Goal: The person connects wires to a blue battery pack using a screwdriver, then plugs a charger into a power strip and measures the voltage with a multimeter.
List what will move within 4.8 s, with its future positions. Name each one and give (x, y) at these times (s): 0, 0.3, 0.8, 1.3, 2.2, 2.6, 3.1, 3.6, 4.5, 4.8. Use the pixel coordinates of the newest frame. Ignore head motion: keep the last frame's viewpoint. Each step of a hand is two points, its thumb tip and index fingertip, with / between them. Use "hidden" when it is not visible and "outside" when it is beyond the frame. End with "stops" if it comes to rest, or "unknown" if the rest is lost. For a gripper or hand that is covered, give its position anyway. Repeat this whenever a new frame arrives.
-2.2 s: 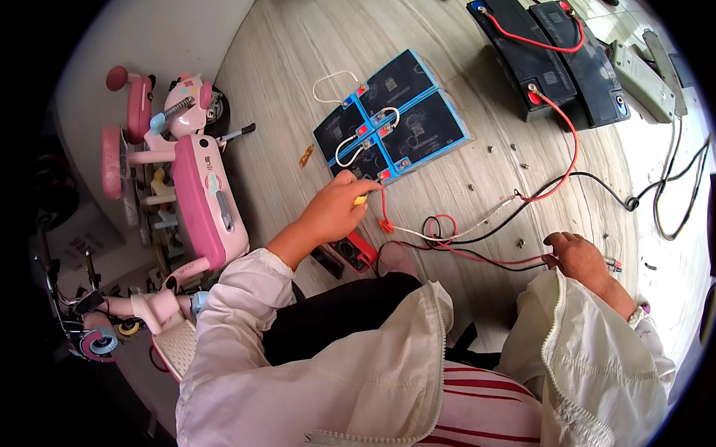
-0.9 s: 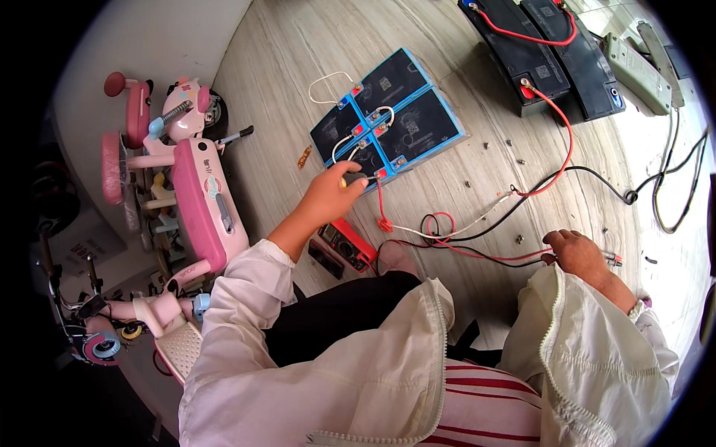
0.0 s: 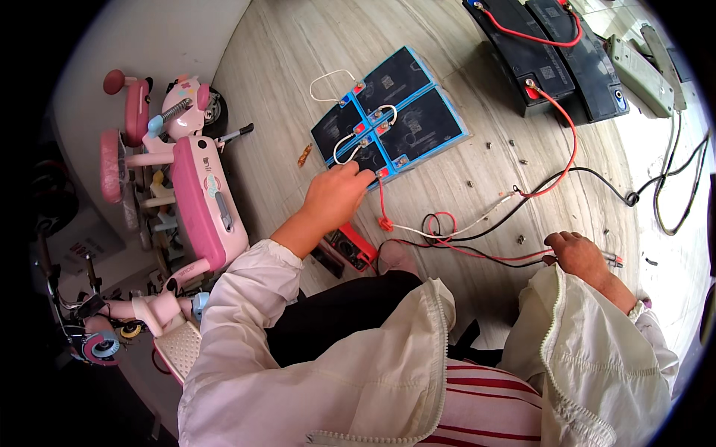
left hand: (367, 196)/(366, 178) (363, 189)/(360, 182) (365, 187)/(363, 180) (366, 182)/(364, 185) (369, 182)/(362, 179) (366, 189)/(363, 173) (368, 185)/(361, 176) (368, 181)/(363, 182) (367, 187)/(361, 178) (366, 193)/(364, 178)

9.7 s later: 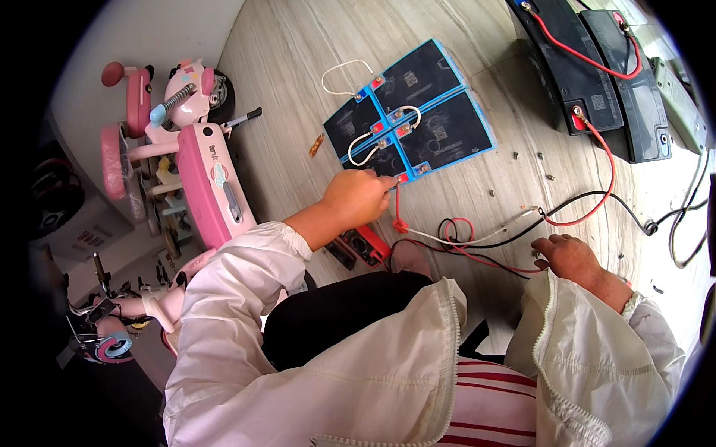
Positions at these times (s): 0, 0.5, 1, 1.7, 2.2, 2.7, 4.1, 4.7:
yellow and black screwdriver: (392, 188) (392, 181) (389, 187) (392, 179) (392, 178) (403, 172) (402, 181) (411, 166)
white wire with red connector: (470, 242) (470, 242) (469, 240) (439, 241) (454, 249) (457, 249) stops
left hand: (383, 195)/(391, 183) (383, 191)/(390, 180) (392, 181)/(395, 181) (394, 186)/(391, 177) (389, 184)/(388, 178) (405, 181)/(406, 163) (416, 174)/(408, 152) (415, 177)/(410, 151)
right hand: (540, 266)/(539, 247) (520, 244)/(515, 222) (514, 224)/(513, 212) (451, 221)/(437, 198) (455, 190)/(452, 177) (459, 188)/(461, 189) (462, 193)/(463, 192) (464, 194)/(465, 193)

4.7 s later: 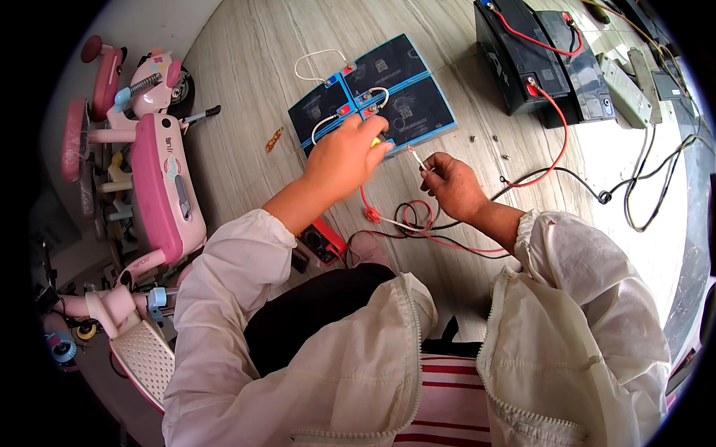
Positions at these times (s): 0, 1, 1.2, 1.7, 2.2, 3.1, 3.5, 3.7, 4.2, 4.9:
yellow and black screwdriver: (378, 141) (369, 139) (372, 145) (371, 143) (369, 145) (372, 158) (372, 142) (375, 143) (371, 142) (369, 142)
left hand: (383, 150)/(378, 128) (375, 149)/(371, 130) (377, 143)/(374, 130) (377, 148)/(372, 137) (374, 146)/(370, 131) (381, 153)/(368, 147) (377, 143)/(376, 134) (373, 150)/(374, 137) (377, 150)/(372, 136) (375, 146)/(369, 134)

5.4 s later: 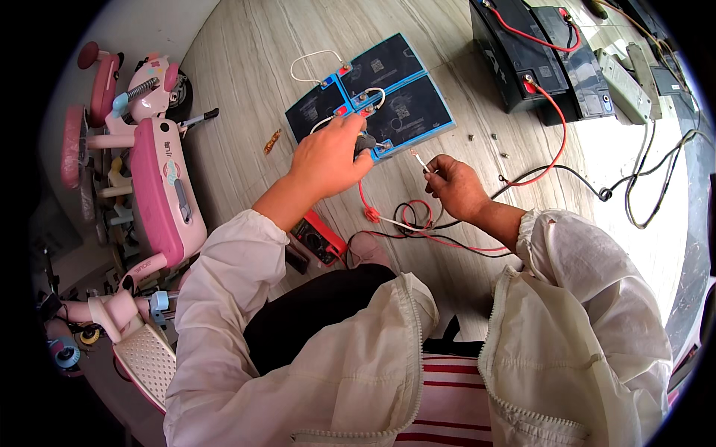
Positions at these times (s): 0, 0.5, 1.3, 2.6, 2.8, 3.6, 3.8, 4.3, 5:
left hand: (362, 147)/(359, 131) (367, 148)/(363, 131) (372, 145)/(360, 134) (373, 139)/(360, 129) (369, 142)/(356, 131) (370, 135)/(361, 125) (362, 127)/(353, 131) (347, 122)/(347, 133) (345, 121)/(347, 132)

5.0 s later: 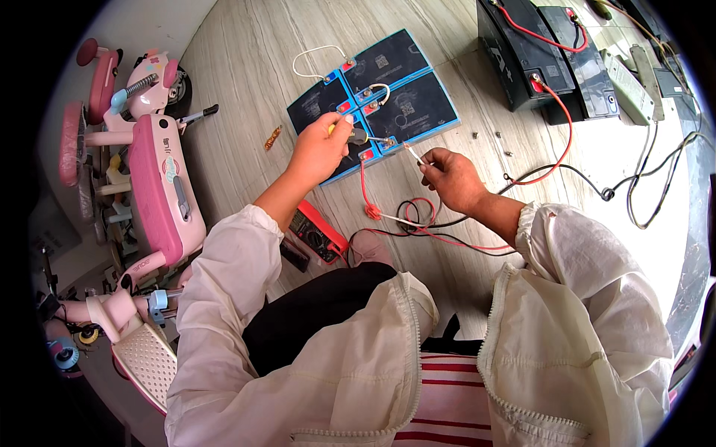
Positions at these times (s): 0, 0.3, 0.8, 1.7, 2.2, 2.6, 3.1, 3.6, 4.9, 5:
yellow and black screwdriver: (355, 135) (355, 134) (357, 137) (362, 139) (355, 150) (386, 219) (399, 213) (374, 207) (382, 199) (381, 199)
left hand: (350, 118)/(351, 129) (351, 117)/(351, 131) (353, 118)/(356, 130) (362, 127)/(359, 134) (343, 126)/(353, 138) (405, 191)/(398, 184) (412, 181)/(409, 175) (398, 171)/(399, 173) (395, 166)/(396, 157) (395, 166)/(395, 157)
right hand: (424, 168)/(424, 170) (424, 166)/(422, 166) (416, 166)/(415, 166) (416, 167)/(415, 163) (421, 165)/(420, 162) (436, 181)/(435, 180) (427, 170)/(424, 177) (418, 173)/(407, 167) (418, 170)/(409, 159) (418, 170)/(409, 159)

